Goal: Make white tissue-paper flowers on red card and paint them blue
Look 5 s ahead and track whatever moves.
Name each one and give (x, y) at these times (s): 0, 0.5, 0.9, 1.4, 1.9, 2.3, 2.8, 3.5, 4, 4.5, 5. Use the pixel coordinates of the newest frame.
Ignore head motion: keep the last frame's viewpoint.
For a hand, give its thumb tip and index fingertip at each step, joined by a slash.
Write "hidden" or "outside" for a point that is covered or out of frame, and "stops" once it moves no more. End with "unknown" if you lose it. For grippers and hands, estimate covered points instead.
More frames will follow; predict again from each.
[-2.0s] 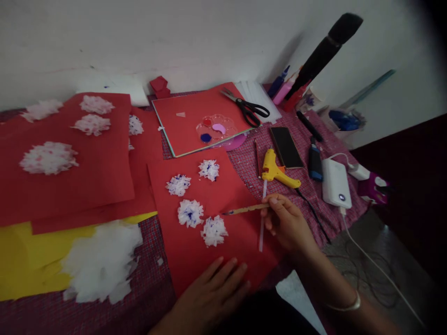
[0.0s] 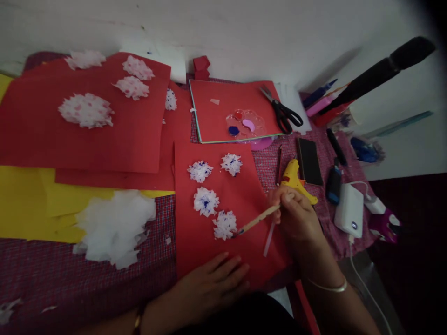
wooden paintbrush: (261, 217) (251, 214) (267, 214) (277, 171) (251, 130) (267, 207) (258, 206) (260, 209) (258, 201) (259, 201) (279, 130)
left hand: (229, 300)/(248, 287) (230, 300)/(250, 286) (229, 300)/(250, 287) (234, 296)/(249, 285) (230, 295)/(248, 282) (229, 300)/(249, 285) (228, 302)/(251, 287) (227, 301)/(249, 286) (223, 298)/(250, 286) (226, 300)/(249, 286) (230, 290)/(247, 283)
right hand: (284, 195)/(276, 206) (271, 201)/(264, 209) (284, 198)/(276, 207) (312, 161)/(300, 168) (272, 123)/(271, 129) (284, 181)/(279, 195) (271, 181)/(265, 193) (271, 186)/(265, 199) (274, 179)/(268, 190) (271, 180)/(266, 191) (295, 130)/(296, 131)

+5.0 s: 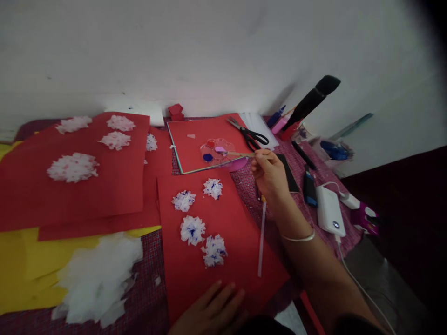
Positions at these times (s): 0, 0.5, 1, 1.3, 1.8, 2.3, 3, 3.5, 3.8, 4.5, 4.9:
wooden paintbrush: (244, 155) (223, 155) (243, 218) (242, 219) (241, 218) (239, 227) (230, 236) (227, 229) (224, 216) (205, 227) (202, 226)
left hand: (230, 327)/(247, 313) (231, 328)/(245, 311) outside/(249, 315) outside/(249, 315) outside/(249, 317) outside/(248, 315) outside/(250, 315) outside/(249, 315) outside/(248, 315) (230, 332)/(247, 315) (232, 333)/(246, 316)
right hand: (256, 154)/(258, 154) (235, 148)/(235, 151) (252, 194)/(248, 208) (250, 193)/(247, 207) (251, 194)/(249, 207) (250, 205)/(245, 217) (239, 216)/(236, 229) (237, 209)/(235, 220) (239, 197)/(235, 207) (217, 208)/(214, 218) (216, 211)/(210, 220)

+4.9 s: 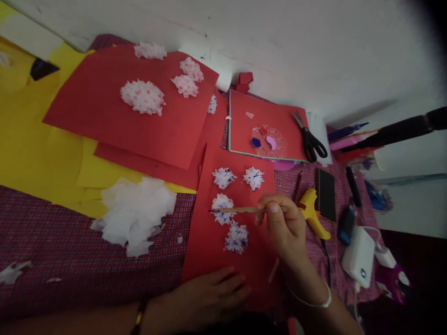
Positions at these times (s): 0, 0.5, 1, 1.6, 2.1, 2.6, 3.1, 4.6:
wooden paintbrush: (247, 210) (264, 192) (264, 204) (268, 206) (278, 191) (288, 148) (277, 184) (267, 204)
right hand: (270, 203)/(258, 209) (286, 195)/(280, 194) (276, 210)/(270, 201) (283, 211)/(277, 208) (294, 200)/(292, 195) (311, 149)/(308, 148) (303, 171)/(296, 176) (284, 195)/(278, 197)

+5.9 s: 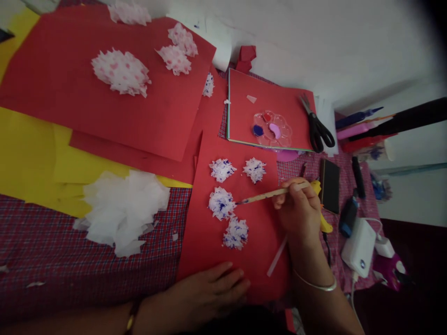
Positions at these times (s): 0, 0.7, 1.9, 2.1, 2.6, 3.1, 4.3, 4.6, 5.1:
right hand: (290, 184)/(285, 187) (285, 192)/(282, 190) (285, 187)/(280, 191) (282, 187)/(277, 190) (284, 187)/(280, 190) (286, 187)/(281, 190) (283, 189)/(276, 192) stops

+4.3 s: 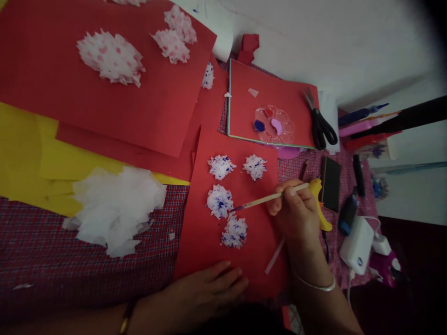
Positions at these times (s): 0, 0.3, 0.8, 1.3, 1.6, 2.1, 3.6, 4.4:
wooden paintbrush: (270, 197) (270, 193) (270, 196) (266, 196) (276, 192) (268, 195) (268, 192) (250, 200)
right hand: (285, 187)/(277, 190) (284, 186)/(278, 189) (284, 187)/(277, 189) (278, 187)/(271, 190) (286, 184)/(280, 187) (275, 189)/(268, 191) (271, 191)/(260, 196) (264, 207)/(247, 204)

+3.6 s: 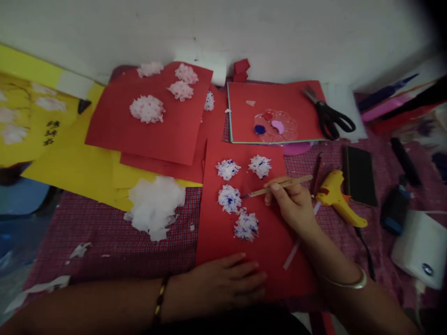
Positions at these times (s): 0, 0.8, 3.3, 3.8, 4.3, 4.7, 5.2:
wooden paintbrush: (277, 187) (255, 193) (278, 218) stops
right hand: (274, 184)/(266, 191) (262, 195)/(250, 195) unknown

